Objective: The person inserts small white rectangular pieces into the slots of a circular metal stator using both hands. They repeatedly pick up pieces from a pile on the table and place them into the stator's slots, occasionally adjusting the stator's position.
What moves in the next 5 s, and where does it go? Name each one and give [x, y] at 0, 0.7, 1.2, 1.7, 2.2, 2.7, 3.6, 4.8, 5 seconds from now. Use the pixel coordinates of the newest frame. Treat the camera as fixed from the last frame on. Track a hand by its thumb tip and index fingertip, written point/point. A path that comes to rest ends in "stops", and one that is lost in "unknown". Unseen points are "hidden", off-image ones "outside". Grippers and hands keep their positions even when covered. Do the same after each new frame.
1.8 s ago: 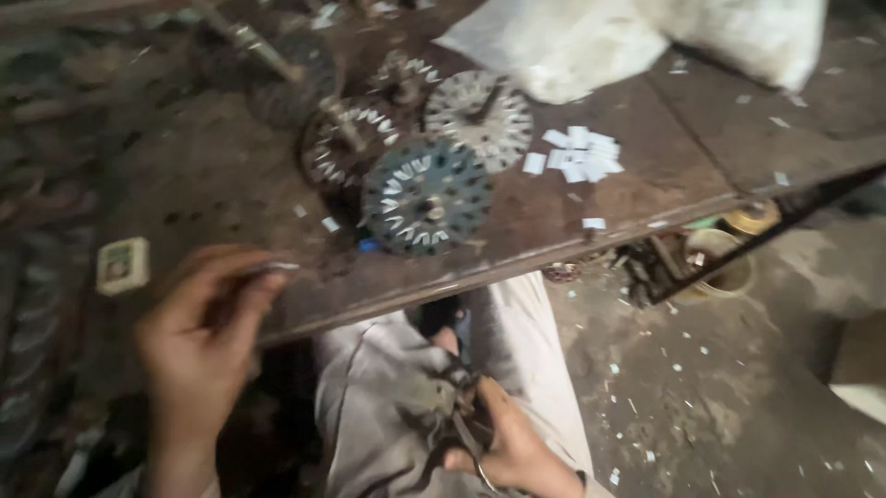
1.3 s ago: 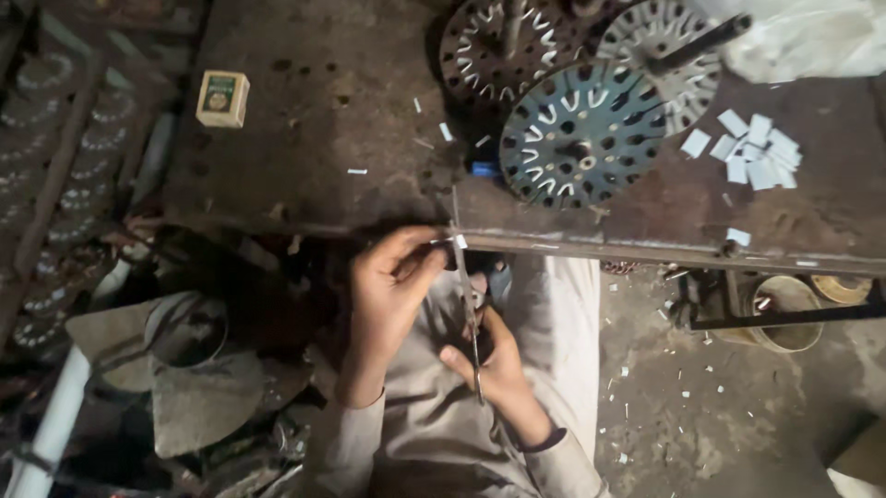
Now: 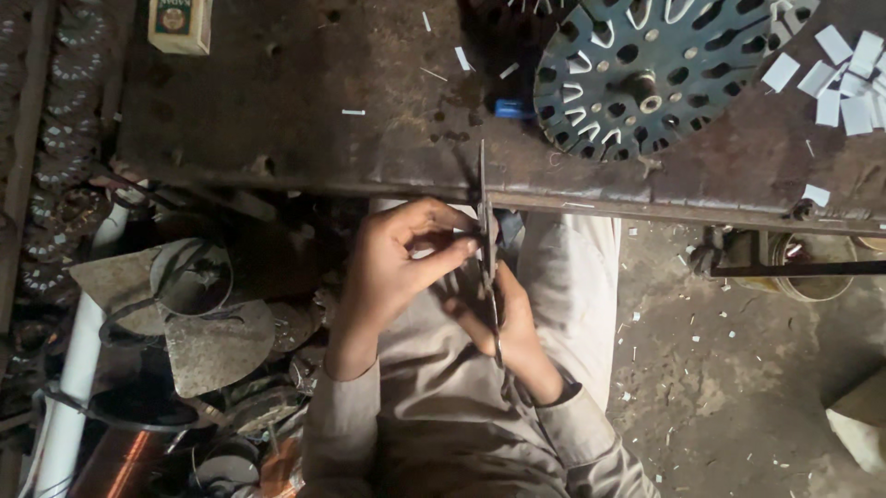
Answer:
large metal scissors: [489, 263] [506, 373] [546, 487] [546, 487] [546, 487] [546, 487] [546, 487] [481, 372] [485, 376]
blue-green slotted metal stator: [637, 62] [637, 62] [637, 62] [637, 62] [637, 62] [649, 44] [642, 61] [638, 51] [638, 51]
small white paper piece: [468, 235] [241, 254] [628, 340] [643, 329] [624, 322] outside hidden hidden hidden
small white paper piece: [779, 72] [779, 72] [779, 72] [779, 72] [779, 72] [779, 72] [779, 72] [779, 72] [770, 53]
left hand: [470, 247]/[468, 227] [266, 268]/[233, 234] [617, 354]/[627, 332] [636, 354]/[620, 344] [622, 312]/[606, 290] outside [746, 20]/outside [869, 144]/outside [845, 106]/[856, 82]
right hand: [456, 307]/[469, 274] [529, 378]/[520, 324] [614, 358]/[626, 333] [652, 349]/[660, 335] [623, 345]/[648, 336] outside [790, 28]/outside [538, 408]/[533, 384] [529, 390]/[530, 365]

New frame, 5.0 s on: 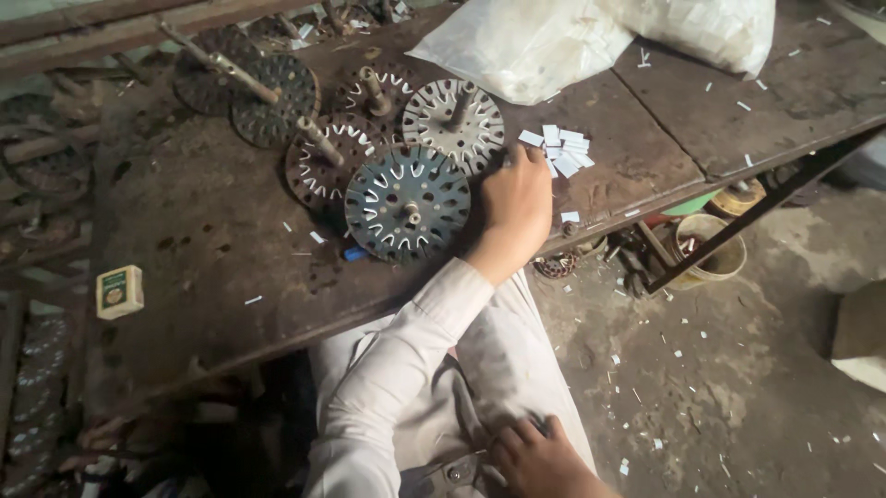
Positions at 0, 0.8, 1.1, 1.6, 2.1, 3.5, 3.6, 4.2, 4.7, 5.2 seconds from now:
large metal scissors: [460, 473] [423, 362] [407, 352] [418, 356] [423, 362] hidden hidden [471, 470] stops
small white paper piece: [508, 159] [285, 297] [339, 325] [365, 328] [366, 331] [453, 348] [455, 348] [491, 348] [471, 354] [412, 317]
left hand: [532, 171]/[530, 159] [292, 305]/[280, 288] [342, 332]/[335, 318] [364, 335]/[358, 321] [369, 335]/[361, 325] [444, 360]/[446, 351] [443, 362]/[445, 355] [484, 362]/[475, 357] [469, 361]/[452, 360] [408, 315]/[397, 310]
right hand: [507, 468]/[497, 444] [424, 412]/[438, 396] [409, 419]/[405, 348] [390, 398]/[394, 347] [421, 393]/[428, 383] [507, 359]/[504, 353] [513, 352]/[511, 343] [508, 350]/[506, 343] [479, 358]/[477, 351] [426, 329]/[423, 314]

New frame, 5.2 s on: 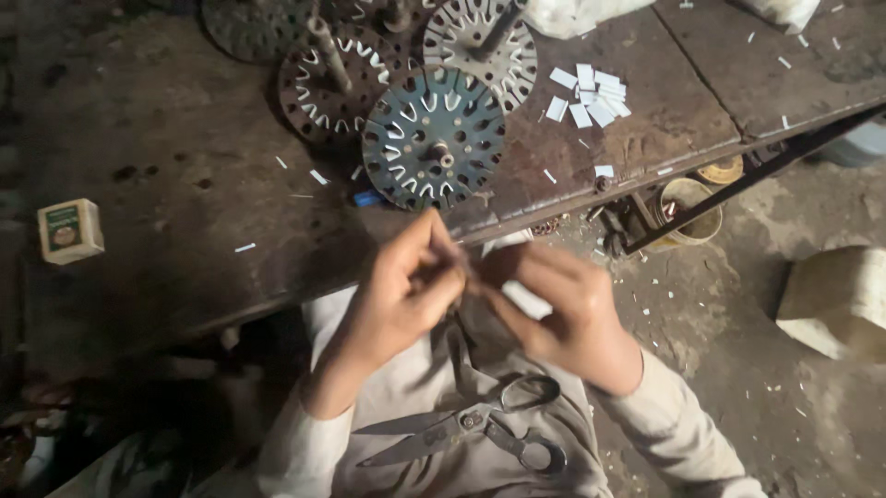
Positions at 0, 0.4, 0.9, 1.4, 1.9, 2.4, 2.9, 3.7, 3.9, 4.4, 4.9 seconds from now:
small white paper piece: [467, 270] [475, 103] [461, 104] [448, 105] [448, 105] [448, 105] [448, 105] [448, 105] [448, 105] hidden hidden
small white paper piece: [556, 108] [556, 108] [556, 108] [556, 108] [556, 108] [556, 108] [556, 108] [556, 108] [518, 135] [397, 218] [225, 336]
left hand: [463, 267]/[451, 261] [469, 80]/[457, 43] [429, 88]/[420, 65] [441, 112]/[413, 61] [450, 104]/[407, 62] [441, 98]/[418, 66] [445, 101]/[422, 63] [596, 197]/[599, 171] [596, 118]/[598, 71] [534, 231]/[545, 209] [252, 342]/[228, 323]
right hand: [491, 285]/[492, 268] [484, 104]/[500, 117] [464, 102]/[491, 111] [545, 185]/[561, 165] outside/[680, 492] unknown

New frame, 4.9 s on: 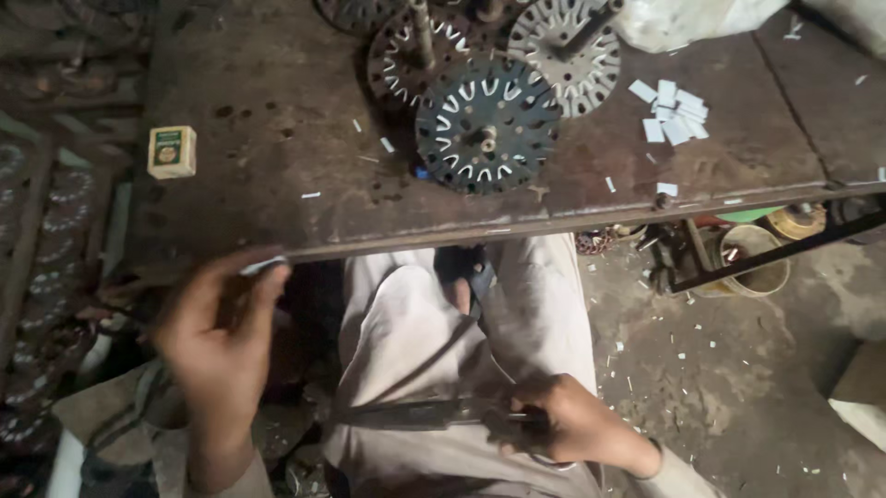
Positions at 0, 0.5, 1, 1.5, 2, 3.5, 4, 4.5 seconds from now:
large metal scissors: [468, 411] [510, 335] [445, 298] [450, 308] [449, 302] [465, 398] stops
small white paper piece: [263, 264] [276, 287] [396, 253] [412, 263] [428, 264] [448, 295] [527, 322] [514, 321]
left hand: [285, 270]/[269, 248] [290, 294]/[275, 279] [399, 262]/[395, 246] [412, 271]/[408, 265] [420, 271]/[418, 260] [444, 310]/[438, 292] [519, 332]/[513, 330] [511, 332]/[506, 331]
right hand: [511, 453]/[514, 417] [531, 409]/[539, 336] [424, 346]/[442, 323] [439, 334]/[448, 329] [429, 332]/[446, 324] [507, 372]/[512, 340] [543, 333]/[542, 327] [526, 331]/[528, 324]

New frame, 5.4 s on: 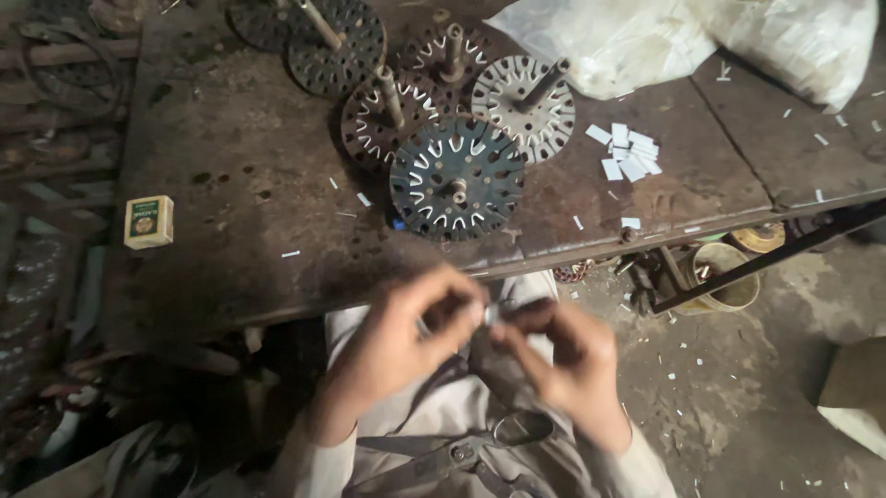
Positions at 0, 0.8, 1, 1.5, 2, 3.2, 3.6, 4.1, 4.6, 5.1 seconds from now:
large metal scissors: [464, 454] [464, 454] [464, 454] [464, 454] [464, 454] [461, 432] [459, 441] [465, 395] [433, 340] [438, 352]
blue-green slotted metal stator: [458, 178] [478, 179] [470, 170] [467, 172] [468, 175] stops
small white paper piece: [489, 315] [488, 139] hidden hidden hidden hidden hidden hidden hidden hidden
small white paper piece: [612, 169] [612, 169] [612, 169] [612, 169] [612, 169] [612, 169] [599, 195] [581, 231] [359, 310] [407, 324]
left hand: [472, 311]/[466, 298] [467, 126]/[469, 107] [464, 127]/[467, 107] [470, 145]/[460, 112] [471, 144]/[460, 107] [647, 231]/[643, 179] [617, 212]/[611, 206] [589, 250]/[595, 232] [353, 318]/[346, 301] [396, 322]/[393, 310]
right hand: [499, 331]/[510, 330] [496, 144]/[517, 146] [494, 139]/[520, 144] [478, 143]/[511, 121] [495, 151]/[515, 130] outside/[509, 447] [523, 495]/[493, 432] [469, 433]/[496, 404] [410, 406]/[418, 348] [410, 393]/[428, 375]

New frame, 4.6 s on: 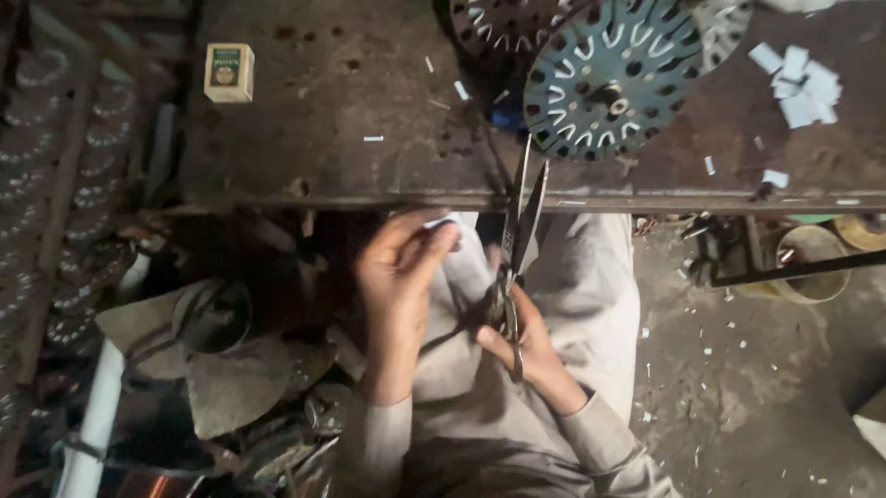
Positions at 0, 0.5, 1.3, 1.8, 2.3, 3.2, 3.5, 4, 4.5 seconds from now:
large metal scissors: [509, 270] [507, 285] [505, 300] [491, 295] [520, 405] stops
blue-green slotted metal stator: [613, 79] [613, 79] [613, 79] [613, 79] [613, 79] [613, 79] [613, 79] [613, 79] [639, 90]
small white paper piece: [440, 221] [482, 235] [493, 232] [367, 204] [545, 276] [601, 339] [587, 321] [700, 90] [691, 66]
left hand: [448, 230]/[442, 209] [483, 243]/[481, 229] [495, 242]/[488, 227] [363, 213]/[339, 218] [535, 293]/[524, 273] [594, 342]/[576, 333] [577, 322]/[557, 311] [671, 35]/[676, 1] [654, 43]/[647, 18]
right hand: [476, 332]/[489, 274] [473, 318]/[494, 303] [489, 318]/[493, 312] [485, 318]/[509, 292] [587, 437]/[569, 369] [613, 346]/[616, 331] [589, 342]/[602, 324] [704, 105]/[718, 109] [690, 73]/[705, 92]

